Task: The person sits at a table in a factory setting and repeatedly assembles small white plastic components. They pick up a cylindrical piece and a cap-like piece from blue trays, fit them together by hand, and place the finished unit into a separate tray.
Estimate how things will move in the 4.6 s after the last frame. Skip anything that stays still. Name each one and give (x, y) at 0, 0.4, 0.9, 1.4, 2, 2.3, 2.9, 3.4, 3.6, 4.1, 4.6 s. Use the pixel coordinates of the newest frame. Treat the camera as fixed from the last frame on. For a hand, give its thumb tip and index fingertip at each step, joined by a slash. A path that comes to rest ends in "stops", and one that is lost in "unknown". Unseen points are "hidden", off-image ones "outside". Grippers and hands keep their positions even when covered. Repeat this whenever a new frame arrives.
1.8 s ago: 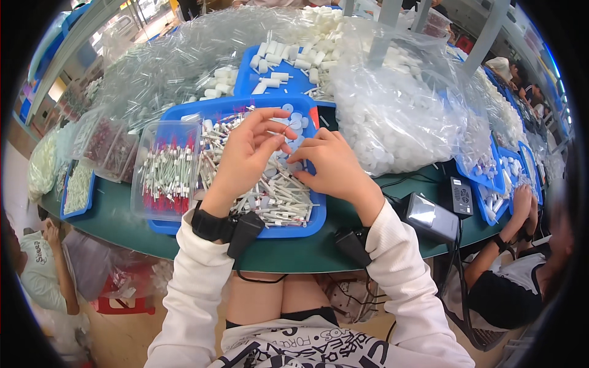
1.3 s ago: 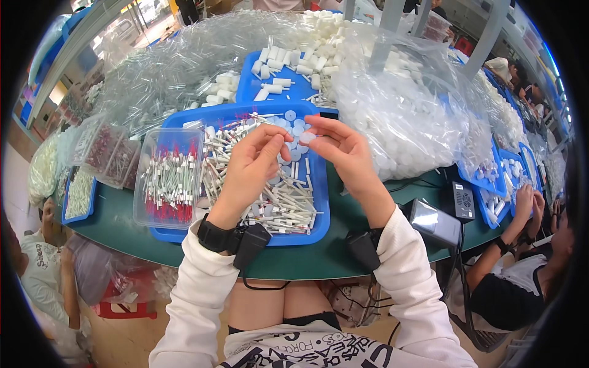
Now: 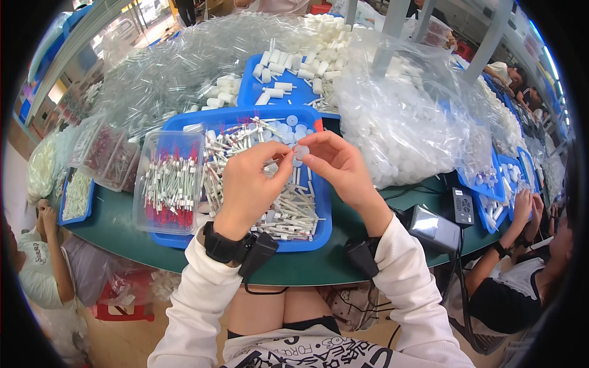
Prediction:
thin white stick with collar: (279, 159) (285, 162) (291, 156) (293, 162) (296, 160) (298, 161) (499, 135) (485, 132) hidden hidden hidden
thin white stick with collar: hidden hidden hidden hidden hidden hidden hidden hidden hidden (263, 104) (280, 136)
left hand: (289, 158)/(289, 153) (292, 161)/(291, 157) (282, 157)/(288, 151) (283, 160)/(287, 159) (286, 160)/(289, 158) (292, 162)/(294, 156) (258, 122)/(266, 120) (255, 116)/(256, 113) (263, 103)/(258, 100) (253, 109)/(251, 107) (280, 132)/(289, 135)
right hand: (305, 159)/(301, 143) (302, 167)/(300, 148) (307, 163)/(305, 144) (305, 166)/(303, 152) (307, 162)/(303, 152) (310, 163)/(306, 150) (508, 142)/(503, 134) (483, 134)/(490, 135) (491, 136)/(497, 135) (454, 183)/(451, 174) (305, 170)/(296, 151)

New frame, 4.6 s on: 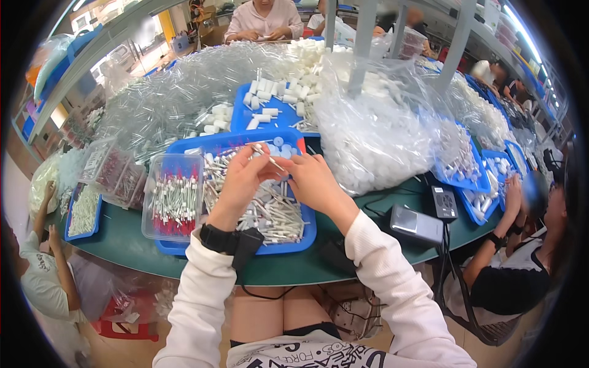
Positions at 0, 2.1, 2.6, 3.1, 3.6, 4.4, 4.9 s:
translucent round cap: hidden (301, 150) (295, 163) (295, 167) (295, 164) (298, 173) (298, 174)
thin white stick with collar: (265, 155) hidden (284, 166) (286, 168) (283, 170) (290, 177) hidden
left hand: (265, 151)/(273, 153) (275, 177)/(282, 184) (282, 171)/(283, 171) (284, 173)/(285, 171) (283, 171)/(282, 168) (286, 177)/(286, 172) (287, 180)/(288, 176)
right hand: (292, 184)/(283, 169) (305, 150)/(293, 147) (299, 164)/(292, 156) (301, 171)/(293, 159) (294, 165)/(291, 154) (289, 185)/(300, 167) (290, 186)/(300, 171)

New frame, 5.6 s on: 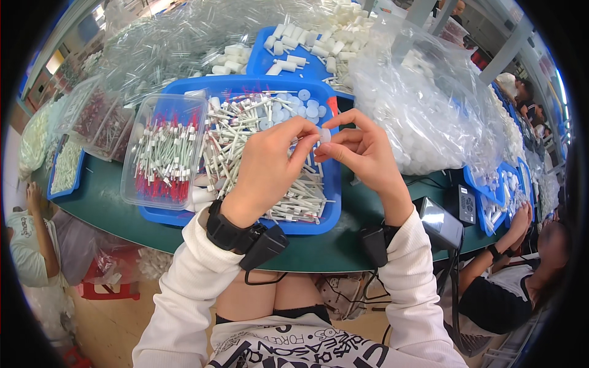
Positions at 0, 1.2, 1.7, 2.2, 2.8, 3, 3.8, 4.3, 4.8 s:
translucent round cap: (325, 135) (330, 135) (321, 138) (321, 136) (325, 136) (329, 133) (321, 140) (343, 151) hidden
thin white stick with collar: hidden (316, 141) hidden hidden (313, 141) (314, 134) (315, 142) (335, 156) hidden
left hand: (314, 137)/(313, 134) (319, 144)/(315, 140) (309, 144)/(308, 138) (311, 140)/(306, 138) (307, 146)/(312, 101) (304, 142)/(309, 125) (297, 151)/(303, 146) (316, 162)/(333, 148) (278, 147)/(290, 141)
right hand: (324, 147)/(328, 130) (332, 144)/(329, 123) (322, 149)/(321, 127) (320, 148)/(323, 128) (324, 149)/(328, 131) (327, 147)/(330, 128) (319, 150)/(322, 139) (346, 163)/(348, 148) (515, 161)/(515, 156)

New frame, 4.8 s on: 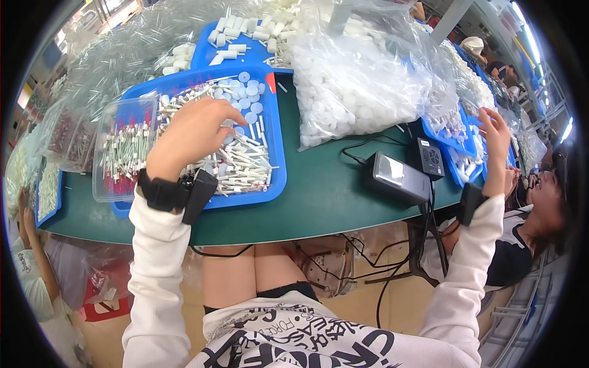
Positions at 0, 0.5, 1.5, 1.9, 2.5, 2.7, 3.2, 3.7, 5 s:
translucent round cap: hidden hidden (252, 123) (260, 93) (253, 100) (253, 103) (264, 94) (254, 106) (392, 80)
thin white stick with collar: hidden hidden (220, 101) (240, 98) (239, 101) (239, 102) (240, 105) (245, 108) (374, 79)
left hand: (222, 128)/(233, 121) (235, 124)/(235, 121) (216, 80)/(219, 82) (236, 94)/(239, 96) (240, 105)/(244, 101) (237, 110)/(244, 92) (234, 111)/(246, 74) (237, 109)/(237, 108) (228, 122)/(228, 119)
right hand: (481, 109)/(481, 105) (473, 103)/(478, 111) (259, 126)/(255, 116) (260, 99)/(256, 89) (258, 109)/(250, 91) (258, 113)/(252, 97) (266, 103)/(262, 88) (260, 114)/(254, 99) (389, 87)/(392, 77)

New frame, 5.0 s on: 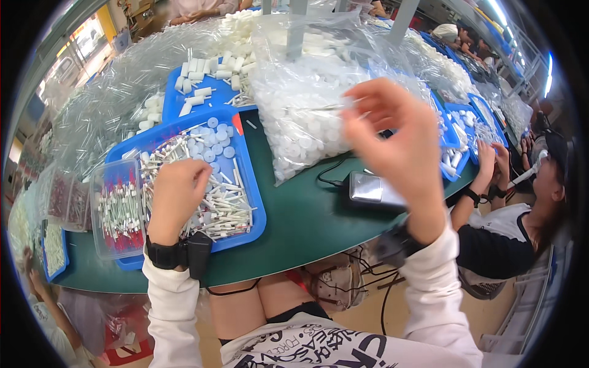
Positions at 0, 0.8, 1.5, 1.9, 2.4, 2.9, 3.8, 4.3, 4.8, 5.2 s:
translucent round cap: hidden hidden hidden hidden hidden (228, 137) (266, 113) (245, 135) (239, 146) (252, 133)
thin white stick with collar: hidden hidden hidden hidden hidden hidden (237, 164) (225, 162) (218, 164) (224, 156)
left hand: (208, 170)/(208, 167) (205, 175)/(207, 167) (208, 171)/(205, 166) (192, 178)/(182, 167) (176, 161)/(169, 162) (187, 147)/(181, 137) (239, 172)/(246, 149) (224, 151)/(247, 160) (218, 141)/(231, 138) (217, 146)/(226, 142)
right hand: (347, 113)/(350, 100) (444, 112)/(446, 120) (244, 149)/(241, 140) (238, 154)/(230, 141) (226, 153)/(224, 144) (232, 143)/(230, 132) (275, 106)/(261, 99) (249, 138)/(238, 121) (243, 147)/(226, 138) (251, 139)/(246, 115)

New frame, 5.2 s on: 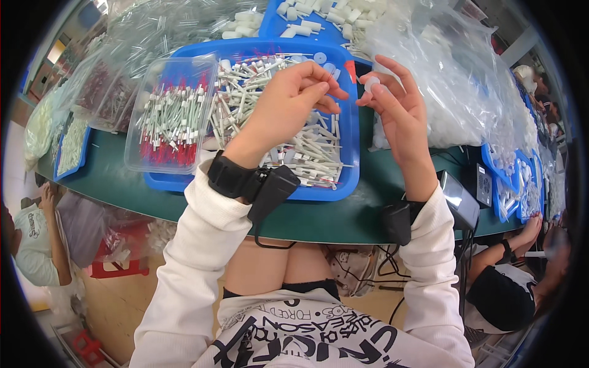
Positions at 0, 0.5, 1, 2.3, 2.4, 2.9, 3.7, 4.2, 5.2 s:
translucent round cap: (372, 86) (354, 93) (350, 95) (350, 101) (351, 100) (352, 97) hidden hidden hidden
thin white stick with collar: (329, 96) (328, 92) (331, 92) (344, 103) (346, 103) (342, 100) hidden hidden hidden
left hand: (328, 81)/(336, 82) (338, 93)/(335, 96) (335, 94)/(331, 95) (320, 114)/(334, 100) (323, 117)/(334, 103) (331, 104)/(334, 88) (284, 65)/(277, 60) (265, 75)/(259, 74) (311, 85)/(315, 67)
right hand: (372, 90)/(369, 64) (357, 104)/(350, 81) (353, 106)/(348, 84) (353, 109)/(350, 93) (352, 106)/(348, 94) (356, 106)/(352, 89) (507, 125)/(514, 129) (377, 117)/(380, 99) (358, 74)/(344, 60)

